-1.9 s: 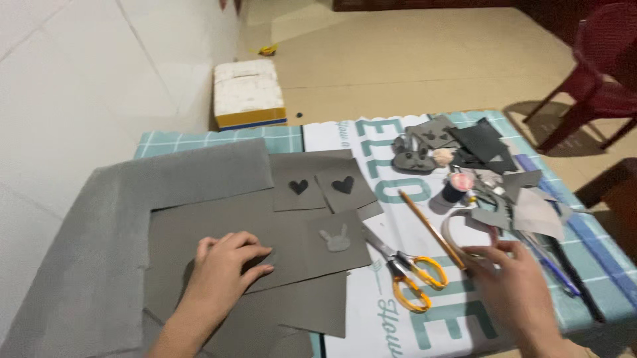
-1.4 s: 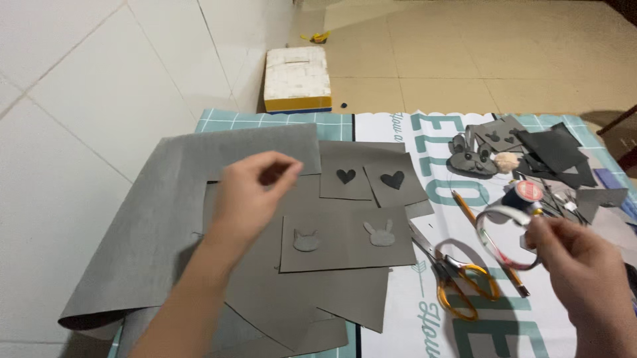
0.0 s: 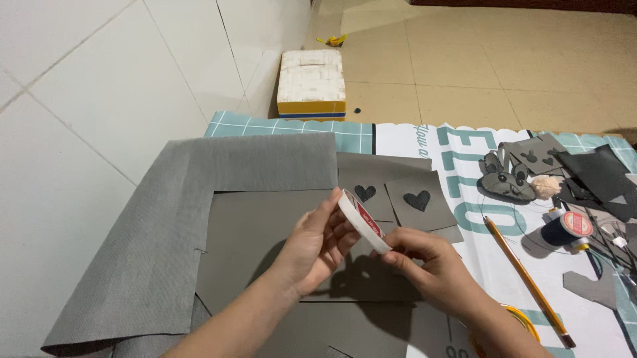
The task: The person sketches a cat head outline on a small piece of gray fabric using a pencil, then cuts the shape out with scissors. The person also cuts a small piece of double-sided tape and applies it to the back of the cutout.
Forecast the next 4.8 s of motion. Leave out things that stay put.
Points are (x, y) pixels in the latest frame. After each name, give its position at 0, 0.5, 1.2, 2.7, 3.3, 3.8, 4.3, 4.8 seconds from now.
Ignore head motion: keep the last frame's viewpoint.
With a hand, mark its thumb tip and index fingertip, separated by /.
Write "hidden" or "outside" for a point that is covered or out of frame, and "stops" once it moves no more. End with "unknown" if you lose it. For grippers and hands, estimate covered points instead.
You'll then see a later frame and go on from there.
roll of double-sided tape: (364, 223) (383, 216) (373, 212) (349, 214) (343, 201) (354, 205) (345, 208) (360, 226)
orange-handled scissors: (513, 323) (513, 323) (513, 323) (513, 323) (513, 323) (510, 330) (455, 321) (412, 306)
left hand: (331, 192)/(347, 206) (377, 235)/(386, 223) (383, 255)/(388, 234) (374, 246)/(380, 224) (359, 231)/(358, 214) (376, 233)/(374, 213) (362, 215)/(360, 196) (377, 244)/(378, 219)
right hand: (381, 257)/(380, 259) (396, 254)/(385, 262) (400, 237)/(409, 222) (394, 233)/(400, 222) (537, 303)/(545, 296) outside (439, 335)/(457, 335) (389, 320)/(419, 316)

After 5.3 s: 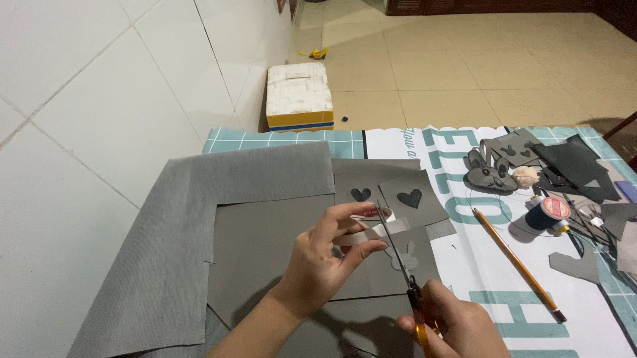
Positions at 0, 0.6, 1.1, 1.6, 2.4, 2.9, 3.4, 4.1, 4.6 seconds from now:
roll of double-sided tape: (360, 229) (363, 243) (389, 325) stops
orange-handled scissors: (413, 291) (453, 282) (482, 304) (441, 346) (446, 333) (496, 285) (506, 289) stops
gray fabric cat head cutout: (322, 266) (322, 266) (322, 266) (322, 266) hidden hidden hidden (330, 268) (361, 224)
small piece of double-sided tape: hidden hidden hidden hidden (398, 301) (392, 236) (415, 254) (413, 224) (389, 235)
left hand: (382, 250)/(366, 209) (385, 256)/(363, 219) (387, 275)/(374, 278) (402, 304)/(400, 298) (400, 301)/(407, 265) (369, 225)/(378, 208) (387, 243)/(399, 228) (335, 284)/(326, 257) (348, 231)/(350, 228)
right hand: (396, 317)/(422, 315) (430, 297)/(459, 301) (455, 329)/(497, 313) outside/(469, 332) outside/(479, 335) (497, 335)/(542, 317) (441, 267)/(440, 259) (424, 225)/(419, 221) (403, 243)/(395, 251)

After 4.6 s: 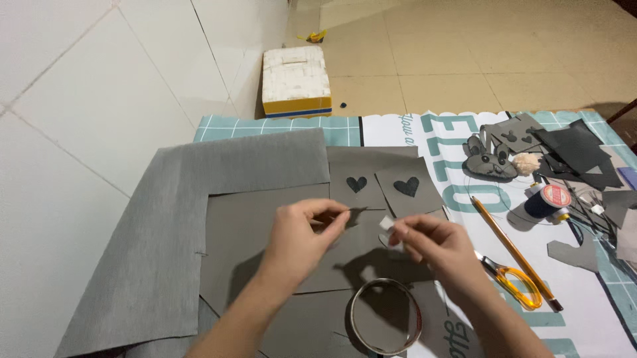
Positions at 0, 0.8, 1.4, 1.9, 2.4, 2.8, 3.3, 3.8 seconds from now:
gray fabric cat head cutout: (356, 214) (375, 225) (380, 228) (386, 233) (387, 234) (390, 235) (383, 235) (385, 230)
small piece of double-sided tape: (386, 224) (411, 210) (388, 235) stops
left hand: (345, 220)/(346, 217) (357, 226)/(362, 223) (362, 233)/(364, 228) (376, 240)/(378, 234) (382, 246)/(382, 242) (381, 243)/(380, 239) (377, 243)/(379, 241) (379, 235)/(380, 234)
right hand: (400, 231)/(392, 239) (426, 216)/(416, 220) (399, 238)/(397, 242) (399, 244)/(399, 244) (397, 246)/(397, 248) (414, 212)/(401, 245) (389, 242)/(387, 242) (399, 243)/(390, 237)

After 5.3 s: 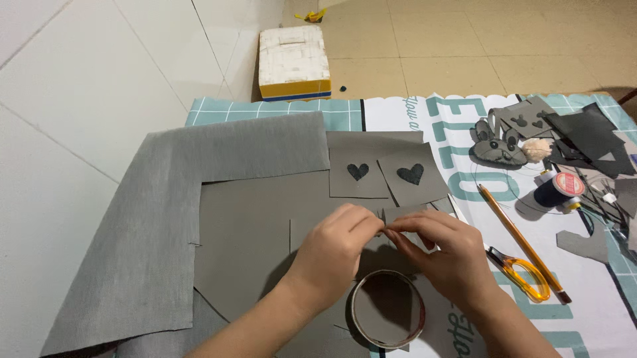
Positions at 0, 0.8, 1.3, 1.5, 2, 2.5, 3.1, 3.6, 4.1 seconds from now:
gray fabric cat head cutout: (384, 226) (384, 228) (384, 230) (385, 231) (384, 230) (385, 232) (387, 219) (371, 207) (380, 203)
left hand: (359, 235)/(376, 229) (368, 236)/(379, 229) (372, 235)/(380, 230) (369, 237)/(379, 231) (373, 233)/(378, 228) (378, 236)/(382, 232) (376, 228)/(379, 226) (356, 215)/(361, 216) (366, 215)/(368, 213)
right hand: (392, 237)/(392, 227) (392, 238)/(390, 229) (393, 238)/(391, 227) (393, 239)/(391, 227) (394, 238)/(393, 227) (395, 238)/(395, 226) (400, 230)/(402, 220) (500, 214)/(506, 212) (621, 200)/(631, 194)

